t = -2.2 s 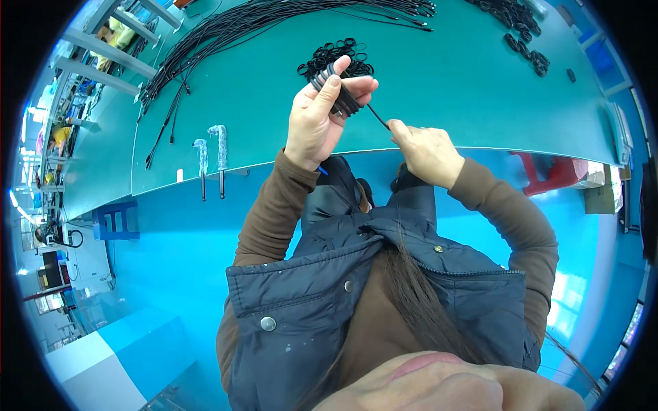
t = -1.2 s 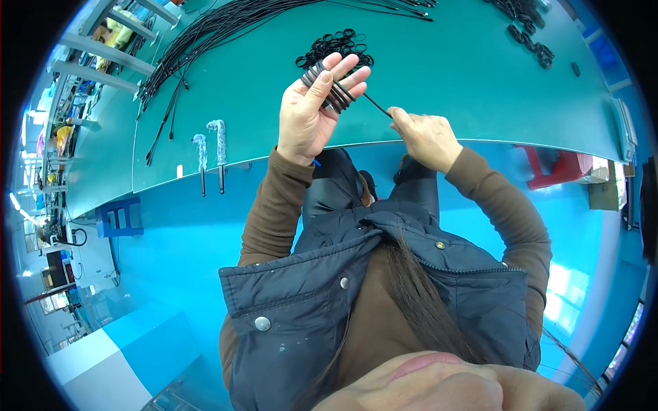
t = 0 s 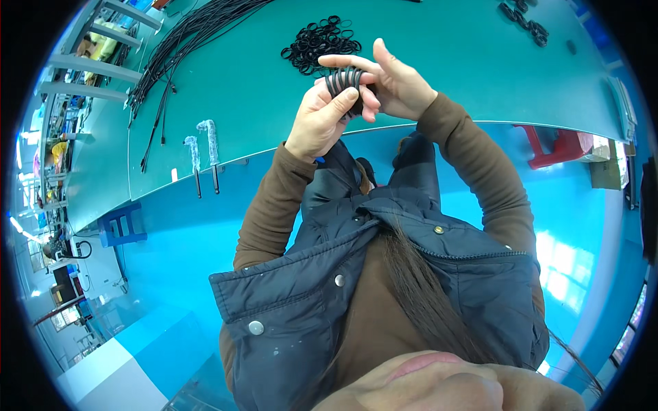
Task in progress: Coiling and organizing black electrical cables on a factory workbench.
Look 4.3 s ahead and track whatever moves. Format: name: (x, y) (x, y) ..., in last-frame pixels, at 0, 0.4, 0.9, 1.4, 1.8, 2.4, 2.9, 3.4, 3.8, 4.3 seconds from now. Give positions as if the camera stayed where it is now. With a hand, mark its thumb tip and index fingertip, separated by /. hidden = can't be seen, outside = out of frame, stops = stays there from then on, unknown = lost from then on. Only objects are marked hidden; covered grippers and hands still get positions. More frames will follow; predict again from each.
black electrical cable: (345, 86) (354, 92) (359, 90) (362, 87) (365, 87) (371, 76) (367, 75) (365, 87) (365, 78) (365, 84)
left hand: (356, 91)/(374, 82) (361, 94)/(375, 80) (364, 87)/(373, 76) (363, 86)/(374, 72) (370, 86)/(380, 71) (349, 84)/(353, 70) (363, 83)/(378, 87) (363, 86)/(378, 91) (359, 90)/(375, 95) (366, 103)/(376, 107)
right hand: (369, 51)/(327, 63) (354, 79)/(328, 78) (348, 77)/(337, 80) (351, 74)/(341, 75) (351, 72)/(342, 74) (357, 62)/(351, 60) (352, 70)/(347, 66) (348, 69)/(339, 73) (371, 50)/(349, 59) (348, 83)/(343, 78)

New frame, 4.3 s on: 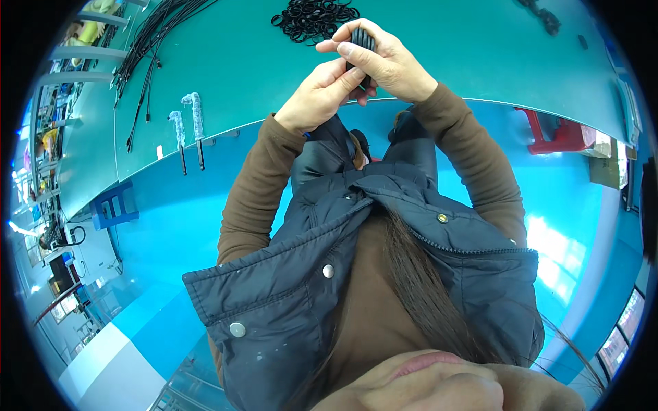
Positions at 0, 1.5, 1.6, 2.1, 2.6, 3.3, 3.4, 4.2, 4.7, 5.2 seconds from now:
black electrical cable: (362, 51) (360, 67) (354, 67) (364, 85) (360, 83) (304, 49) (303, 46) (303, 19) (316, 24) (359, 60)
thin black rubber band: hidden hidden hidden hidden hidden outside outside (340, 51) (345, 50) (359, 66)
left hand: (361, 72)/(373, 76) (365, 88)/(374, 89) (362, 88)/(372, 88) (373, 95)/(383, 97) (371, 91)/(375, 94) (316, 59)/(326, 67) (315, 57)/(325, 64) (319, 22)/(328, 30) (330, 32)/(338, 45) (365, 75)/(361, 85)
right hand: (342, 50)/(337, 44) (375, 75)/(339, 39) (377, 76)/(340, 43) (342, 56)/(322, 43) (339, 53)/(315, 46) outside outside (342, 53)/(338, 53) (370, 67)/(348, 53) (372, 68)/(340, 41)

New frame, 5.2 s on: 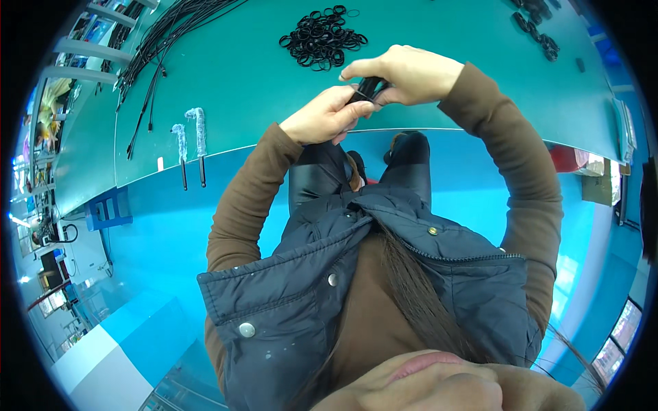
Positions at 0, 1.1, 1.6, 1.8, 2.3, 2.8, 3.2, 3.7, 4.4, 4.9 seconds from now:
black electrical cable: (365, 91) (351, 91) (348, 86) (347, 83) (361, 89) (361, 90) (356, 93) (350, 83) (355, 85) (359, 84)
thin black rubber band: (365, 97) (351, 94) (347, 88) (345, 88) (360, 88) (362, 87) (356, 91) (350, 84) (353, 88) (358, 87)
left hand: (370, 107)/(365, 116) (364, 104)/(368, 116) (359, 101)/(363, 110) (358, 102)/(361, 107) (346, 94)/(351, 95) (349, 88)/(354, 96) (347, 83)/(355, 89) (348, 93)/(348, 87) (357, 101)/(352, 92) (359, 100)/(354, 92)
right hand: (378, 99)/(348, 70) (363, 85)/(352, 70) (358, 81)/(355, 71) (360, 78)/(353, 66) (374, 81)/(359, 77) (375, 85)/(361, 81) (372, 86)/(359, 82) (367, 82)/(362, 83) (364, 86)/(371, 97) (370, 75)/(362, 72)

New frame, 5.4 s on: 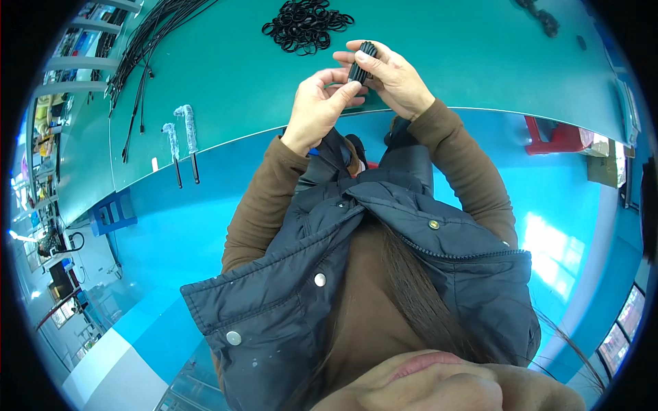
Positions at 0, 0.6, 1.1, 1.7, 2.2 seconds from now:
black electrical cable: (362, 64) (365, 70) (363, 72) (371, 54) (381, 65)
thin black rubber band: (361, 65) (365, 70) (363, 72) (371, 55) (381, 65)
left hand: (355, 86)/(355, 77) (357, 86)/(364, 85) (359, 88)/(366, 86) (375, 85)/(376, 78) (363, 54)/(369, 62)
right hand: (360, 56)/(348, 45) (361, 60)/(348, 50) (357, 63)/(347, 55) (373, 55)/(363, 50) (380, 78)/(375, 47)

